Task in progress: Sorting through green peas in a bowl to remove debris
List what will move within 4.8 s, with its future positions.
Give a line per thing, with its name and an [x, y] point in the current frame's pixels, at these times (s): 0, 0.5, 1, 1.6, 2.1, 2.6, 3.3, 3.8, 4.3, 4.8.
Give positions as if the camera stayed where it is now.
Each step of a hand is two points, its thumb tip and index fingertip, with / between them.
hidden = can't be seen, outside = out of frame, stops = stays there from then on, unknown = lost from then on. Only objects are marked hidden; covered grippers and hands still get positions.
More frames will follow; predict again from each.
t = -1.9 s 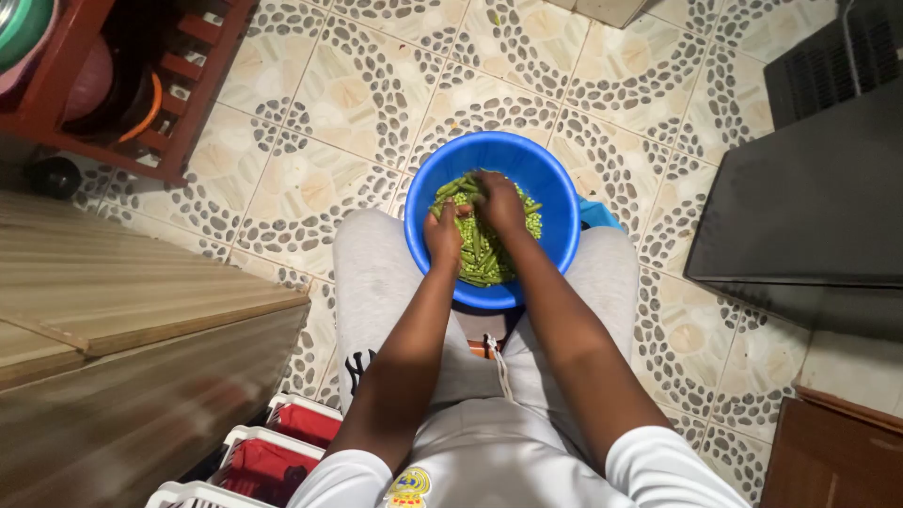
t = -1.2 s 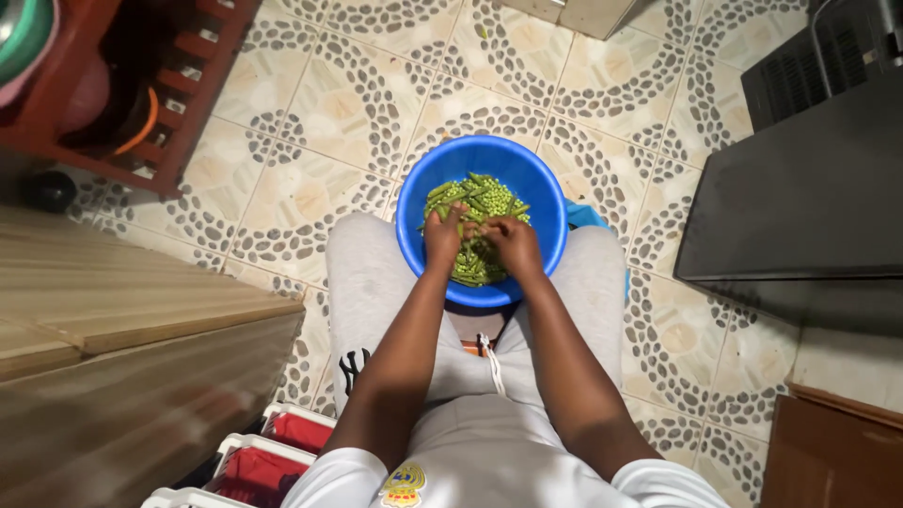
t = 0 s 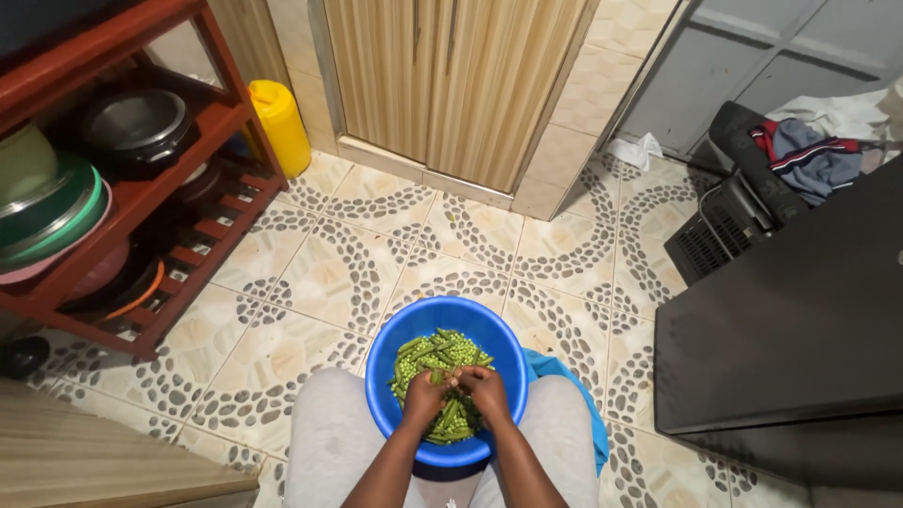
handful of green pea pods: [436, 377] [434, 381] [430, 371] [412, 367] [428, 375] [436, 379] [449, 396] [437, 388] [427, 381] [428, 383]
left hand: [457, 380]/[454, 381] [444, 381]/[435, 381] [450, 368]/[447, 373] [427, 360]/[426, 359] [451, 368]/[447, 369] [458, 377]/[452, 375] [458, 399]/[455, 391] [460, 389]/[456, 393] [444, 379]/[441, 386] [449, 383]/[442, 387]
right hand: [455, 373]/[455, 370] [467, 374]/[463, 378] [456, 368]/[457, 363] [450, 411]/[445, 404] [458, 379]/[459, 374] [458, 372]/[461, 365] [473, 397]/[473, 401] [470, 388]/[466, 394] [456, 391]/[456, 389] [448, 385]/[448, 385]

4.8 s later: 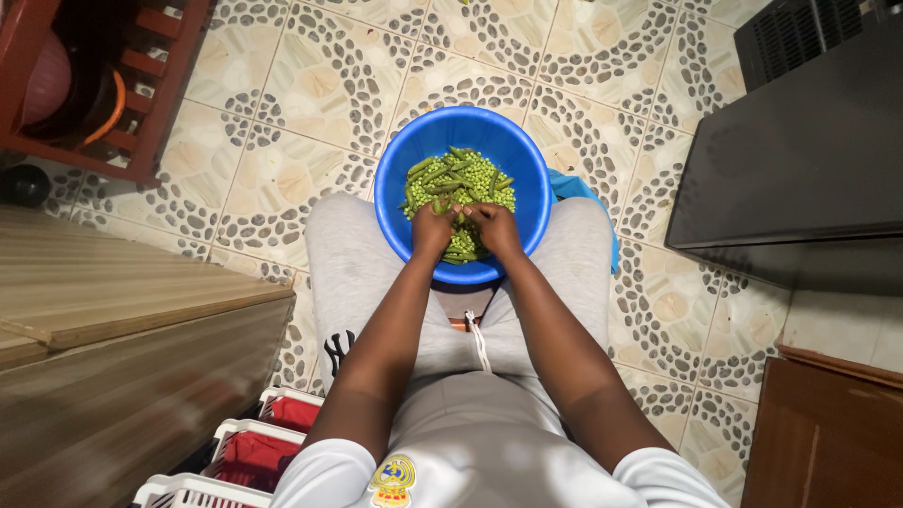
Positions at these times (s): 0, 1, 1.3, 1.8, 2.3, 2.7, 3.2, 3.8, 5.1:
left hand: [462, 206]/[454, 209] [455, 197]/[453, 210] [451, 225]/[447, 227] [470, 220]/[461, 226] [466, 220]/[459, 215] [458, 208]/[455, 207] [471, 194]/[467, 195] [451, 183]/[450, 188] [473, 191]/[468, 189]
right hand: [461, 208]/[461, 208] [473, 243]/[478, 233] [473, 228]/[480, 221] unknown

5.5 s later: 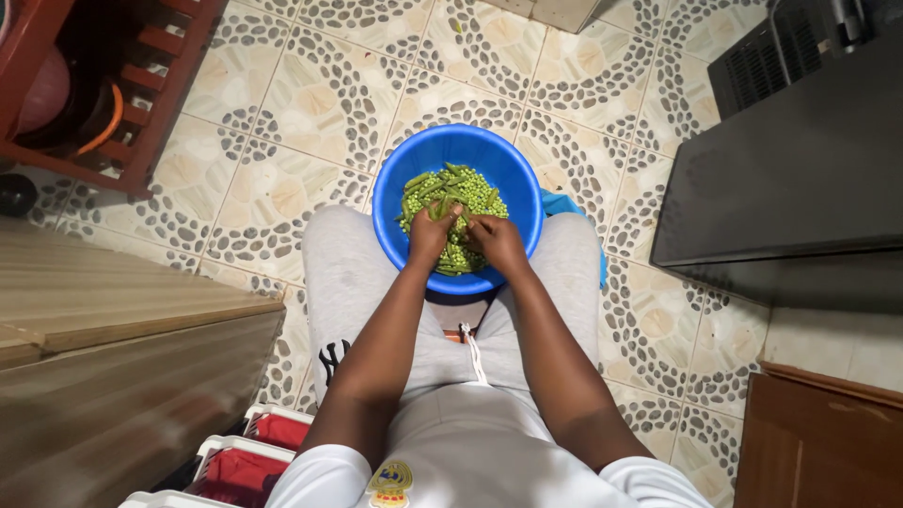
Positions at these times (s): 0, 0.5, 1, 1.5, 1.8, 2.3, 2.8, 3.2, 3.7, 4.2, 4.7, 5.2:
handful of green pea pods: [439, 209] [453, 214] [443, 210] [441, 210] [439, 210] [415, 207] [423, 209] hidden hidden hidden [433, 204] [434, 202]
left hand: [467, 207]/[460, 208] [465, 218]/[461, 211] [461, 207]/[457, 205] [460, 212]/[459, 211] [457, 207]/[458, 213] [434, 197]/[437, 200] [441, 201]/[439, 217] [450, 204]/[452, 207] [453, 221]/[445, 220] [445, 218]/[442, 222] [456, 199]/[451, 197] [461, 203]/[458, 196]
right hand: [464, 225]/[465, 219] [459, 231]/[461, 240] [474, 217]/[467, 226] [461, 211]/[456, 232] [458, 219]/[452, 231] [476, 213]/[466, 205] [458, 207]/[466, 195] [451, 219]/[452, 213] [448, 214]/[446, 204] [447, 228]/[458, 223] [452, 204]/[456, 197] [463, 200]/[461, 193]

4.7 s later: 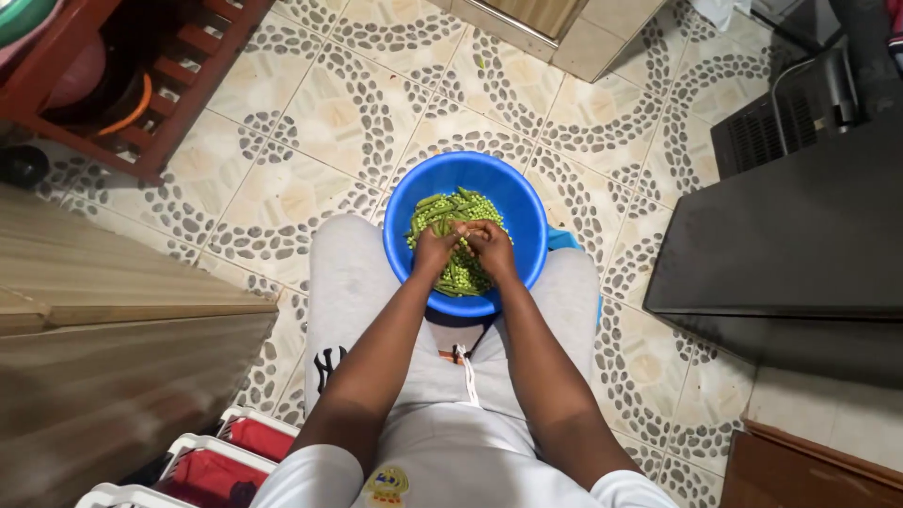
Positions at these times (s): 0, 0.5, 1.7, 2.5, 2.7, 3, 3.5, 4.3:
handful of green pea pods: [443, 229] [444, 227] [443, 227] [437, 222] [437, 220] [451, 231] [457, 230] [467, 243]
green pea pod: hidden hidden hidden hidden hidden [469, 226] [477, 226] [476, 243]
left hand: [466, 226]/[461, 224] [471, 231]/[468, 223] [466, 231]/[467, 222] [456, 221]/[453, 215] [455, 218]/[453, 218] [481, 225]/[475, 227] [476, 227]/[477, 229] [471, 247]/[472, 242]
right hand: [462, 230]/[466, 224] [473, 228]/[473, 221] [485, 223]/[479, 212] [477, 261]/[477, 261] [461, 272]/[463, 265] [476, 230]/[480, 226] [485, 228]/[480, 223] [485, 234]/[484, 238]

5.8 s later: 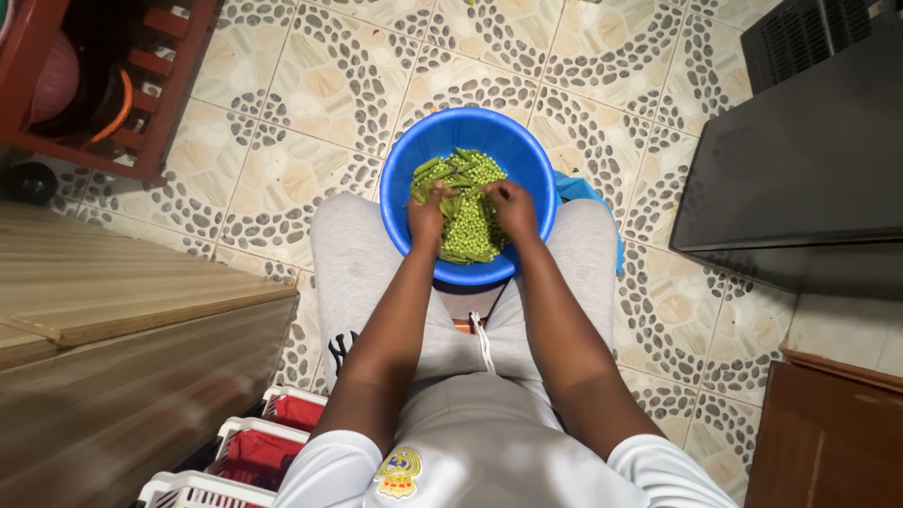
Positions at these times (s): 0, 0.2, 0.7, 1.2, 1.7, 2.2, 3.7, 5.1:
handful of green pea pods: [425, 192] [425, 193] [453, 200] [456, 201] [463, 206] [450, 198] stops
left hand: [442, 183]/[446, 184] [445, 183]/[443, 188] [475, 198]/[471, 199] [476, 194]/[474, 204] [466, 217]/[465, 200] [468, 194]/[470, 208] [469, 187]/[462, 188] [470, 190]/[469, 190]
right hand: [485, 186]/[482, 183] [473, 209]/[476, 198] [479, 191]/[480, 183] [479, 194]/[479, 193] [478, 199]/[477, 199] [482, 195]/[480, 200] [469, 197]/[469, 188] [474, 201]/[472, 199]

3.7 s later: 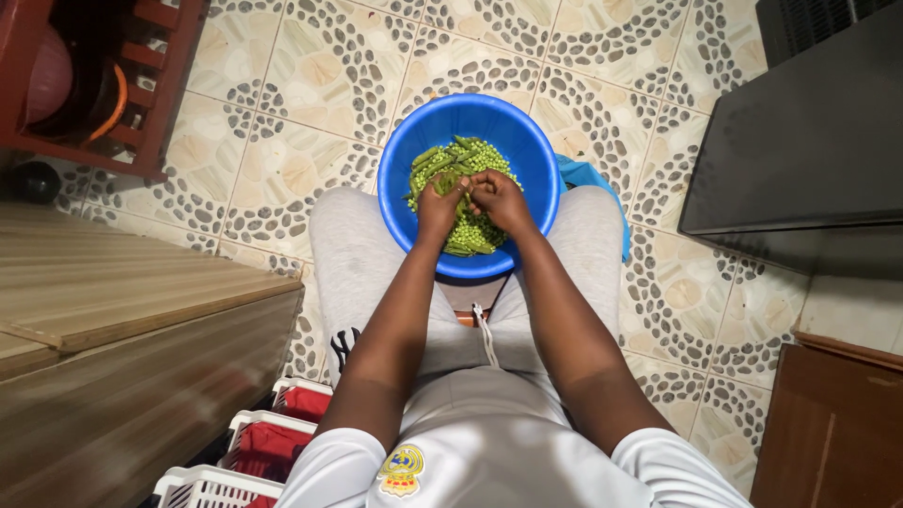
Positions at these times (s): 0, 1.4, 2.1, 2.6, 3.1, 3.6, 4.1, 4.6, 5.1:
left hand: [469, 180]/[462, 181] [470, 182]/[469, 181] [473, 185]/[466, 188] [470, 183]/[467, 180] [468, 181]/[460, 182] [474, 184]/[469, 183] [481, 196]/[474, 188] [469, 199]/[464, 188] [467, 183]/[465, 179]
right hand: [470, 189]/[470, 179] [474, 193]/[472, 191] [466, 206]/[471, 200] [482, 186]/[480, 189] [466, 197]/[473, 192] [484, 188]/[480, 190] [479, 180]/[481, 186] [470, 191]/[474, 194] [470, 197]/[471, 183]

